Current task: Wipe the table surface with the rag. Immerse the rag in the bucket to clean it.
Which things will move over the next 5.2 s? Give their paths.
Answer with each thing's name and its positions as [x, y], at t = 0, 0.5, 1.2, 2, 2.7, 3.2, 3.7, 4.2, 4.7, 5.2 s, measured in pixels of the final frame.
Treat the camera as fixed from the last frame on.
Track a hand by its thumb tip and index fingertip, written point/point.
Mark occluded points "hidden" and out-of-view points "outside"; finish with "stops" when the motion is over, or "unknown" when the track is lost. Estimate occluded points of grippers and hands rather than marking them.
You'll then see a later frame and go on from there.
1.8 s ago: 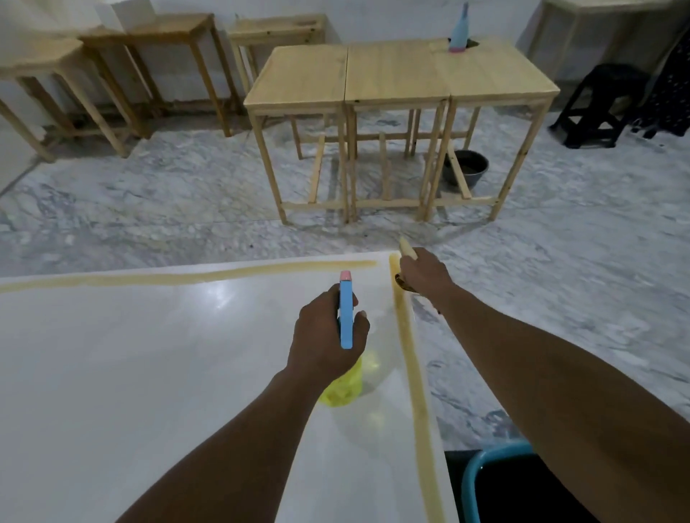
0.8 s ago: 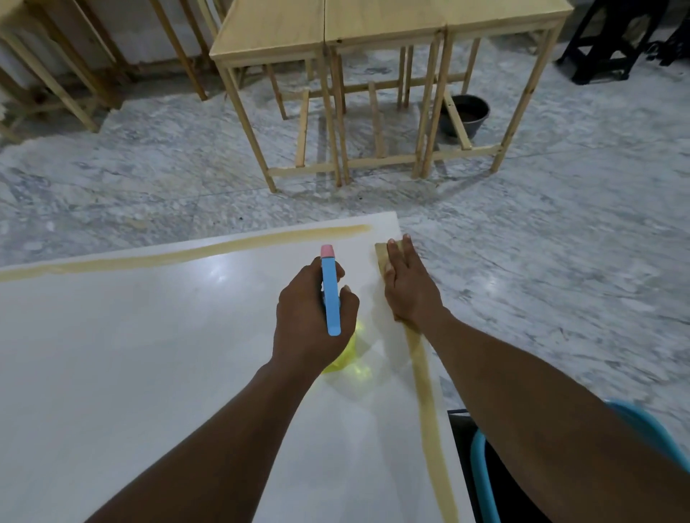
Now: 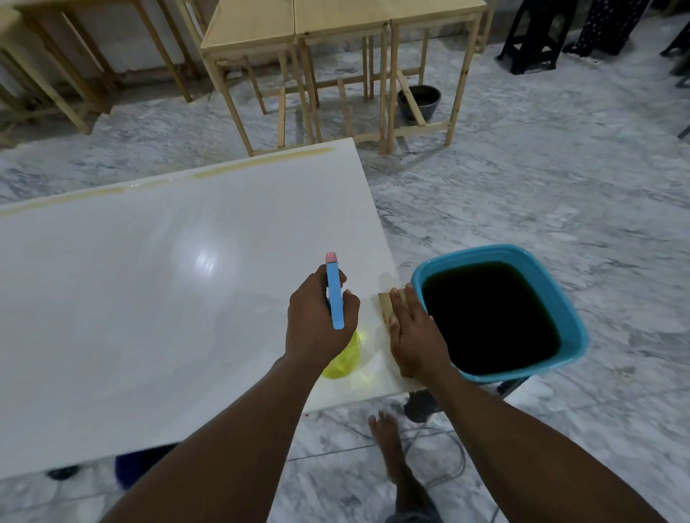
yellow spray bottle with blue trigger: [339, 333] [350, 396] [340, 412] [331, 198] [321, 156] [325, 172] [343, 259] [347, 381] [383, 387] [557, 299]
tan folded rag: [397, 329] [429, 392] [426, 309] [401, 180] [342, 150] [353, 179] [380, 267] [417, 386] [509, 377] [676, 246]
left hand: [348, 293]/[344, 281] [368, 345]/[365, 335] [388, 372]/[381, 361] [348, 159]/[339, 159] [327, 133]/[322, 126] [329, 148]/[325, 141] [352, 222]/[344, 213] [362, 332]/[355, 319] [419, 326]/[408, 313] [594, 243]/[576, 228]
right hand: [395, 316]/[396, 291] [433, 387]/[425, 358] [448, 283]/[411, 290] [394, 157]/[394, 167] [346, 143]/[346, 139] [358, 173]/[354, 165] [386, 262]/[382, 249] [421, 377]/[417, 360] [520, 356]/[490, 365] outside/[631, 232]

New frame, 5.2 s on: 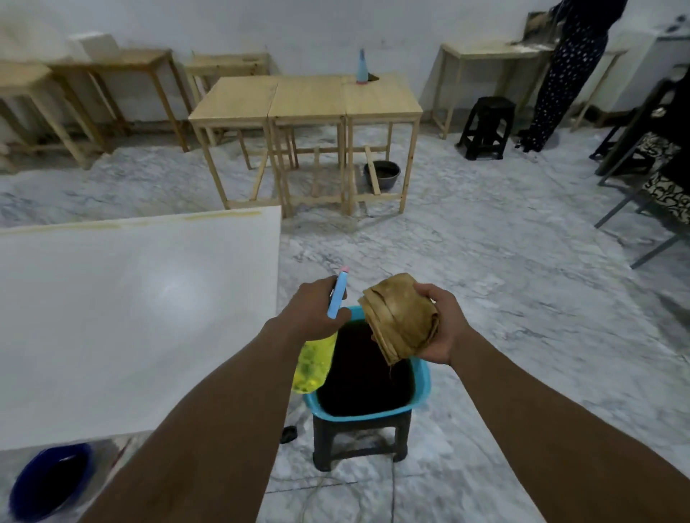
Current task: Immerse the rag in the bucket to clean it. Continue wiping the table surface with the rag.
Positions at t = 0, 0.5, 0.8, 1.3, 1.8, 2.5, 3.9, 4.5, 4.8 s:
yellow spray bottle with blue trigger: [319, 347] [391, 281] [381, 232] [353, 201] [331, 184] [224, 148] outside outside outside
tan folded rag: [399, 317] [447, 229] [426, 183] [378, 155] [324, 139] [197, 119] outside outside outside
left hand: [347, 310]/[342, 298] [407, 244]/[399, 239] [386, 202]/[378, 201] [350, 177]/[342, 176] [319, 159]/[311, 161] [215, 131]/[210, 134] outside outside outside
right hand: [411, 286]/[381, 305] [453, 204]/[432, 224] [423, 162]/[411, 181] [373, 139]/[367, 157] [315, 120]/[312, 138] [187, 105]/[187, 122] outside outside outside

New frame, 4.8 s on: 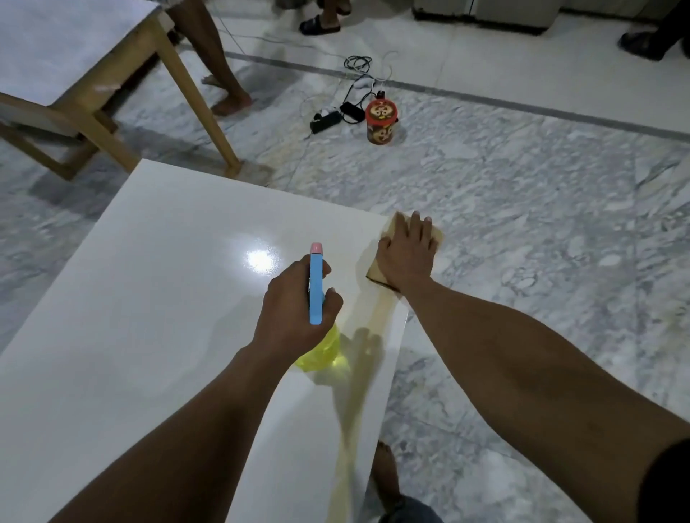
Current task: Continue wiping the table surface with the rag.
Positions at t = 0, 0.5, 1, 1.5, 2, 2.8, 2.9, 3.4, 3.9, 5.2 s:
yellow spray bottle with blue trigger: [317, 329] [305, 363] outside outside outside outside hidden hidden hidden hidden
tan folded rag: [403, 251] [399, 270] [369, 387] outside outside outside outside outside outside hidden
left hand: [332, 290]/[326, 272] [319, 322]/[312, 301] [251, 476]/[243, 448] outside outside outside unknown
right hand: [387, 241]/[402, 218] [382, 266]/[397, 240] [351, 379]/[366, 345] outside/[324, 513] outside outside outside outside outside unknown

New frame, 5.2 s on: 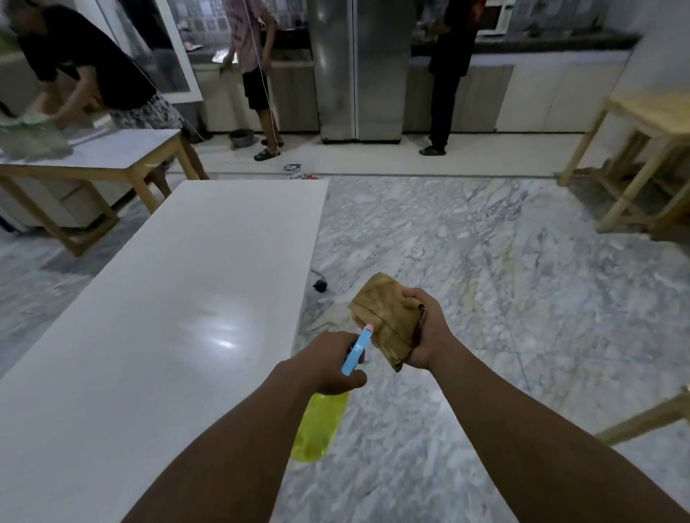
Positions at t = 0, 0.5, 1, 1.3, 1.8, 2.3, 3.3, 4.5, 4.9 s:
yellow spray bottle with blue trigger: [327, 408] [328, 269] [311, 206] [304, 188] [301, 187] [288, 205] [254, 336] outside outside
tan folded rag: [387, 319] [370, 224] [345, 190] [333, 183] [321, 185] [317, 210] [290, 331] outside outside
left hand: [363, 374]/[360, 361] [351, 246]/[347, 245] [325, 190]/[321, 189] [312, 178]/[309, 176] [307, 179]/[303, 177] [295, 192]/[290, 192] [262, 308]/[257, 303] outside outside
right hand: [397, 292]/[371, 303] [377, 205]/[359, 217] [349, 180]/[342, 184] [334, 174]/[336, 175] [322, 184]/[324, 181] [316, 208]/[318, 205] [287, 329]/[290, 318] outside outside

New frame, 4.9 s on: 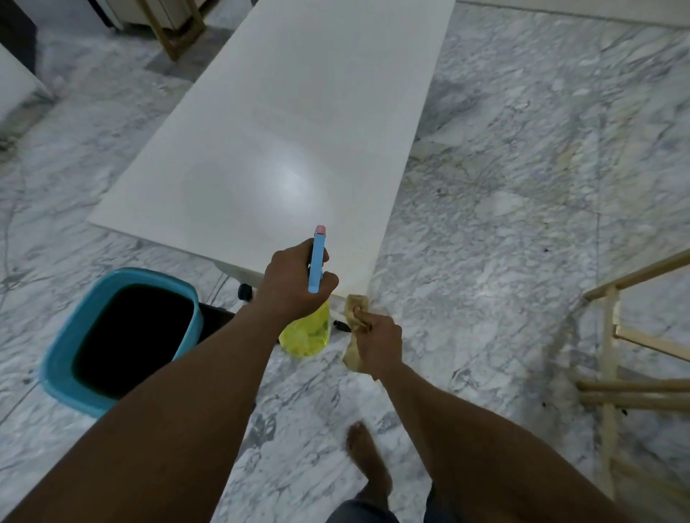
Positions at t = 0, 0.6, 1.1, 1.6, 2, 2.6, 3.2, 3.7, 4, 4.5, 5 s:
yellow spray bottle with blue trigger: [308, 308] [294, 290] [187, 270] [2, 296] outside outside outside outside outside [21, 68] [95, 83]
tan folded rag: [358, 332] [409, 268] [284, 182] [115, 184] [38, 197] outside outside outside outside [84, 106] [106, 150]
left hand: [328, 273]/[324, 263] [323, 242]/[314, 228] [208, 209]/[198, 196] [17, 232]/[3, 223] outside outside outside outside outside [33, 59]/[50, 51] [97, 81]/[118, 79]
right hand: [360, 329]/[352, 314] [399, 235]/[393, 256] [296, 152]/[272, 166] [116, 163]/[117, 169] [36, 180]/[35, 187] outside outside outside outside [76, 96]/[100, 106] [95, 144]/[119, 154]

